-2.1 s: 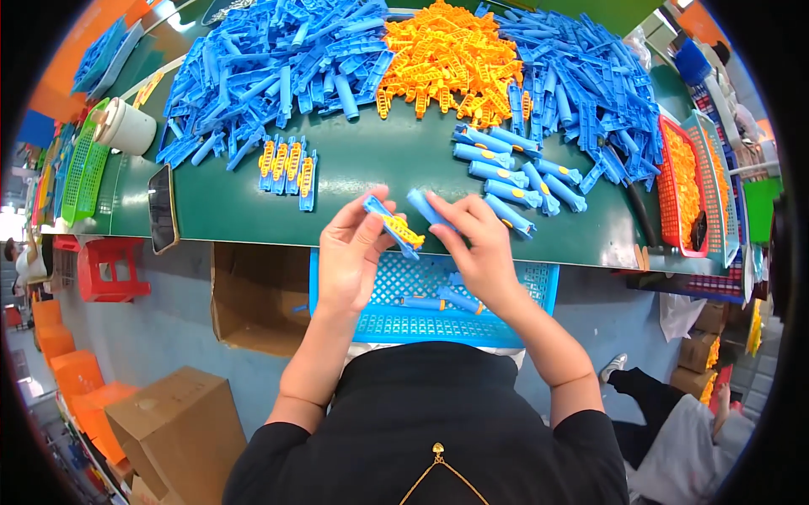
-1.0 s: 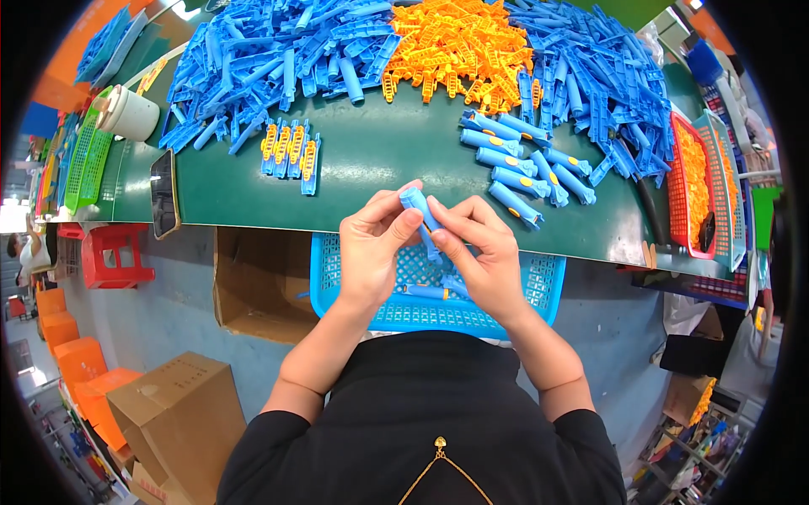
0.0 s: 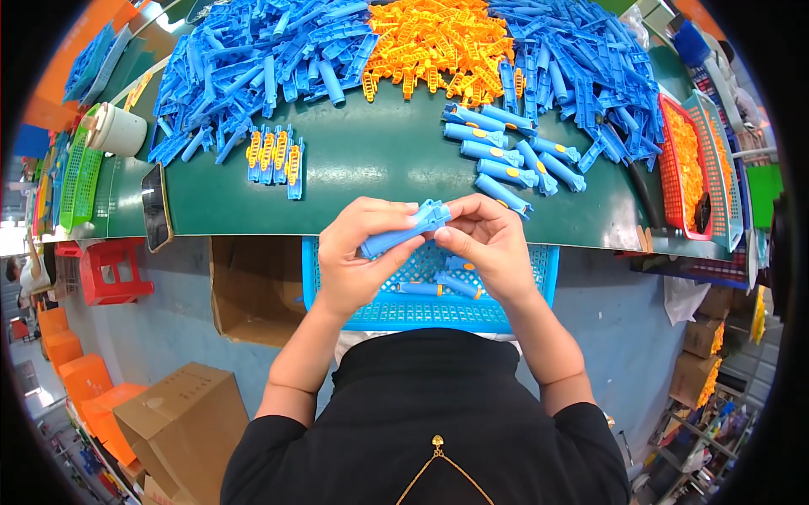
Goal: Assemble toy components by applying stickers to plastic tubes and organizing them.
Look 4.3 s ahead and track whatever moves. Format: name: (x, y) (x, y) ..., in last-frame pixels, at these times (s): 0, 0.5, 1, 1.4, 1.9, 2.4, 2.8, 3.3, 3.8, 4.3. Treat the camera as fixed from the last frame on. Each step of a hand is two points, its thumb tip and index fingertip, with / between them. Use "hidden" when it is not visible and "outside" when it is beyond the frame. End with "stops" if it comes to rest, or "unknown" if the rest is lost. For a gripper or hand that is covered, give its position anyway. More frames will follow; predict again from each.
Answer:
blue half shell with orange insert: (404, 232) (437, 207) (428, 219) (420, 212) (427, 147) stops
blue tube cover: (404, 229) (437, 204) (428, 216) (420, 209) (427, 147) stops
blue half shell with orange insert: (295, 168) (295, 168) (295, 168) (295, 168) (300, 168) (306, 177) (358, 201) (377, 203) (420, 209) (420, 216)
blue tube cover: hidden hidden hidden hidden hidden hidden (436, 189) (440, 207) (425, 196) (422, 211)
left hand: (419, 243)/(403, 214) (429, 216)/(438, 188) (445, 227)/(439, 213) (398, 198)/(395, 205) (300, 192)/(280, 195) (284, 184)/(285, 183) (345, 167)/(368, 176) (364, 171)/(383, 172) (403, 195)/(408, 177) (408, 195)/(416, 182)
right hand: (436, 237)/(436, 217) (440, 217)/(445, 201) (450, 220)/(448, 197) (443, 216)/(448, 208) (511, 98)/(516, 96) (523, 69)/(529, 63) (446, 206)/(434, 176) (455, 224)/(438, 194) (429, 225)/(427, 185) (426, 234)/(423, 193)

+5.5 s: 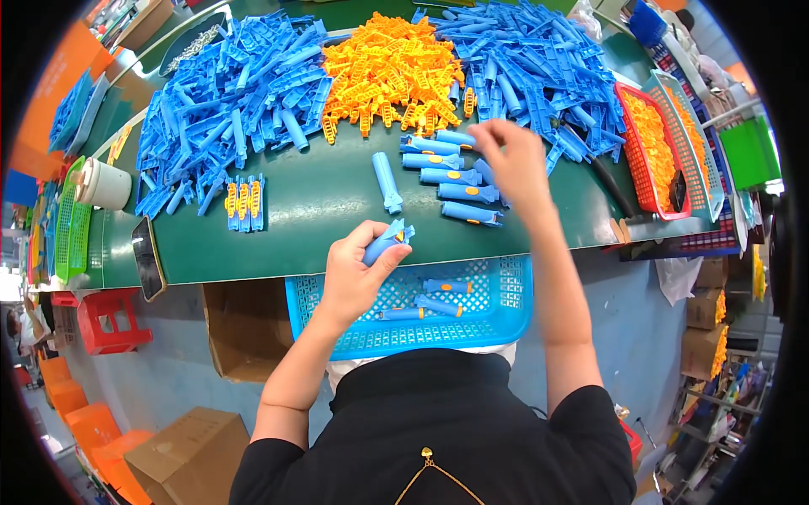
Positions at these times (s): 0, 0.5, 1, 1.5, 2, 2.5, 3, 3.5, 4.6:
blue half shell with orange insert: (387, 242) (377, 234) (401, 295) (401, 295) hidden hidden hidden hidden hidden
blue tube cover: (386, 241) (377, 234) (401, 295) (401, 295) hidden hidden hidden hidden hidden
blue half shell with orange insert: (257, 202) (257, 202) (257, 202) (257, 202) (257, 202) (270, 200) (347, 225) (371, 227) (391, 227)
blue tube cover: hidden (489, 102) (489, 159) (521, 149) (435, 185) (444, 187) (388, 252) (386, 270) (393, 220)
batch of assembled blue tubes: (455, 175) (455, 175) (455, 175) (464, 193) (438, 248) (409, 300) stops
left hand: (408, 246)/(395, 238) (363, 214)/(390, 227) (270, 203)/(252, 183) (438, 197)/(442, 147) (427, 299)/(442, 251) (268, 221)/(256, 219) (333, 243)/(323, 220) (361, 226)/(366, 194) (391, 225)/(384, 191)
right hand: (471, 134)/(475, 139) (498, 115)/(502, 104) (491, 173)/(487, 150) (513, 166)/(515, 149) (448, 189)/(430, 177) (453, 200)/(441, 177) (409, 249)/(387, 231) (398, 274)/(382, 252) (411, 238)/(401, 206)

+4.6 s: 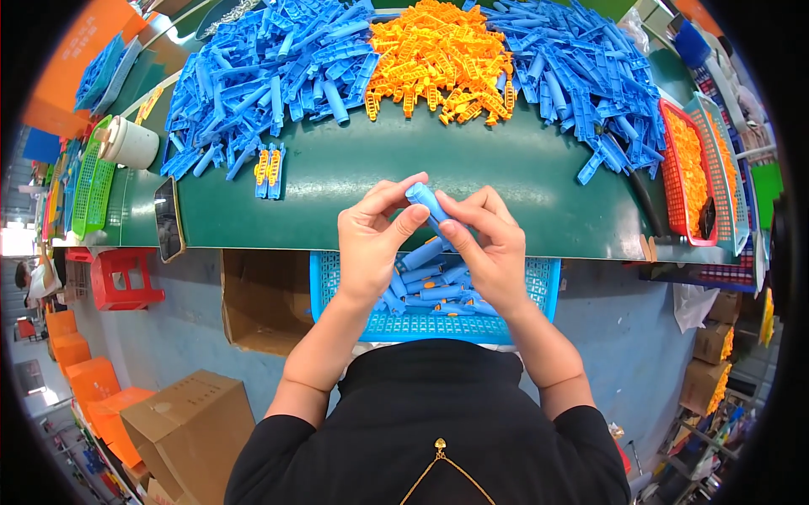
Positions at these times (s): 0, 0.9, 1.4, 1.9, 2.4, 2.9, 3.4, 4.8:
blue half shell with orange insert: (427, 212) (447, 212) (435, 217) (429, 239) (438, 226) (427, 256) hidden hidden
blue tube cover: (429, 206) (447, 210) (434, 215) (431, 238) (439, 225) (429, 255) hidden hidden
blue half shell with orange insert: (274, 170) (274, 170) (274, 170) (274, 170) (274, 170) (274, 170) (285, 175) (312, 199)
left hand: (426, 210)/(422, 175) (431, 226)/(441, 200) (450, 229)/(444, 209) (429, 216)/(444, 251) (369, 229)/(360, 204) (407, 257)/(406, 250) (288, 198)/(281, 179) (296, 188)/(318, 172)
right hand: (444, 226)/(438, 192) (461, 228)/(463, 206) (461, 219)/(457, 202) (448, 213)/(448, 217) (472, 206)/(474, 188) (427, 260)/(427, 253) (570, 173)/(576, 163) (492, 201)/(493, 162)

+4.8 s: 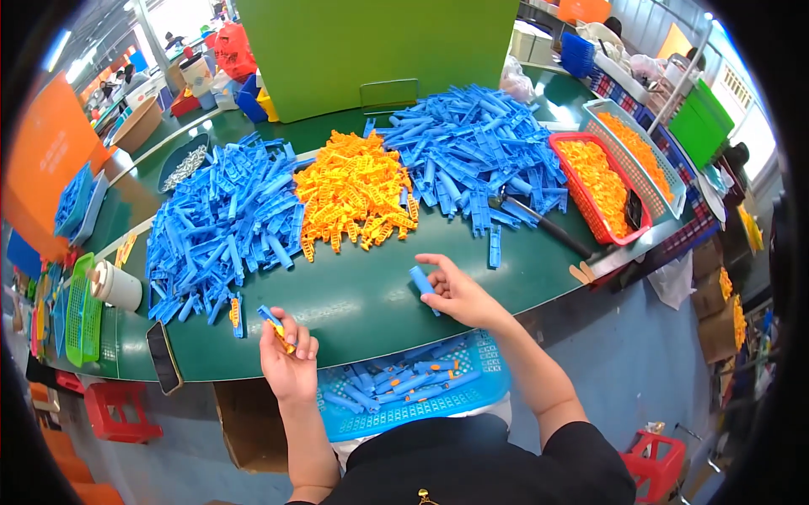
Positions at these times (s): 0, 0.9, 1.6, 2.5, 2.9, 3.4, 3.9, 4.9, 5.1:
blue half shell with orange insert: (278, 331) (371, 323) (366, 330) (381, 331) (369, 344) (358, 355) (369, 345) hidden hidden
blue tube cover: (425, 288) (374, 310) (367, 329) (383, 329) (370, 343) (361, 354) (374, 344) hidden hidden
blue half shell with orange insert: (236, 314) (236, 314) (236, 314) (236, 314) (236, 314) (236, 314) (236, 314) (284, 317) (354, 328)
blue tube cover: (494, 246) (494, 246) (494, 246) (494, 246) (494, 246) (494, 246) (494, 246) (478, 263) (443, 277)
left hand: (266, 324)/(279, 310) (354, 316)/(358, 294) (349, 327)/(350, 311) (377, 340)/(375, 318) (384, 346)/(384, 340) (345, 328)/(374, 349) (354, 348)/(351, 337) (271, 317)/(279, 306) (345, 313)/(355, 296)
right hand: (422, 296)/(415, 264) (385, 326)/(376, 299) (378, 345)/(373, 316) (385, 340)/(385, 331) (388, 340)/(388, 330) (376, 347)/(358, 322) (391, 350)/(385, 333) (492, 263)/(483, 250) (458, 279)/(449, 262)

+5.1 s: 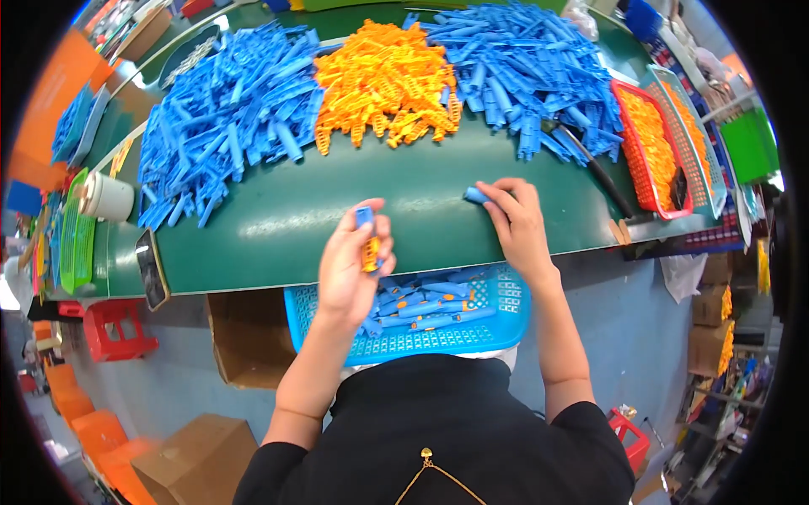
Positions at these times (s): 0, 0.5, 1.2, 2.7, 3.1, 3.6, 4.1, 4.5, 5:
blue half shell with orange insert: (368, 240) (408, 239) (402, 247) (401, 243) hidden hidden hidden hidden hidden
blue tube cover: (479, 197) (419, 223) (403, 244) (398, 242) hidden hidden hidden hidden hidden
blue half shell: hidden hidden hidden hidden hidden hidden (347, 212) (353, 218) (359, 224)
left hand: (359, 220)/(374, 202) (390, 226)/(399, 201) (400, 240)/(400, 216) (399, 252)/(403, 262) (321, 127)/(310, 121) (307, 172)/(302, 157) (349, 240)/(344, 208) (367, 245)/(337, 197) (373, 251)/(345, 193)
right hand: (494, 202)/(488, 181) (430, 242)/(424, 209) (412, 260)/(403, 226) (413, 253)/(413, 243) (386, 183)/(395, 184) (385, 137)/(373, 123) (381, 160)/(370, 150) (373, 158)/(369, 145) (401, 202)/(406, 189)

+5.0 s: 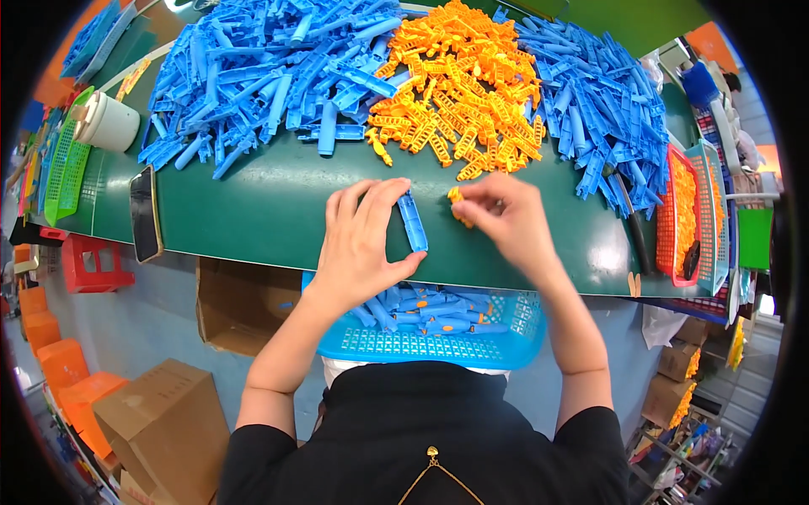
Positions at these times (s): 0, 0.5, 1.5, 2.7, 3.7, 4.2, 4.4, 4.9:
blue half shell: (412, 221) (425, 222) (425, 240) stops
orange ribbed insert: (460, 206) (459, 217) (417, 226) hidden hidden hidden hidden hidden
blue half shell: (327, 129) (327, 129) (324, 129) (461, 224) (457, 229) (461, 234) (460, 234) (454, 227)
orange ribbed insert: hidden hidden hidden (504, 211) (511, 216) (461, 231) (457, 231) (451, 224)
left hand: (413, 250)/(404, 183) (418, 258)/(425, 183) (346, 158)/(328, 123) (456, 261)/(465, 193) stops
right hand: (457, 206)/(463, 192) (461, 207)/(464, 201) (432, 202)/(432, 195) (505, 214)/(511, 203) (513, 209)/(513, 202) (462, 217)/(466, 211) (457, 222)/(460, 209) (465, 249)/(454, 216)

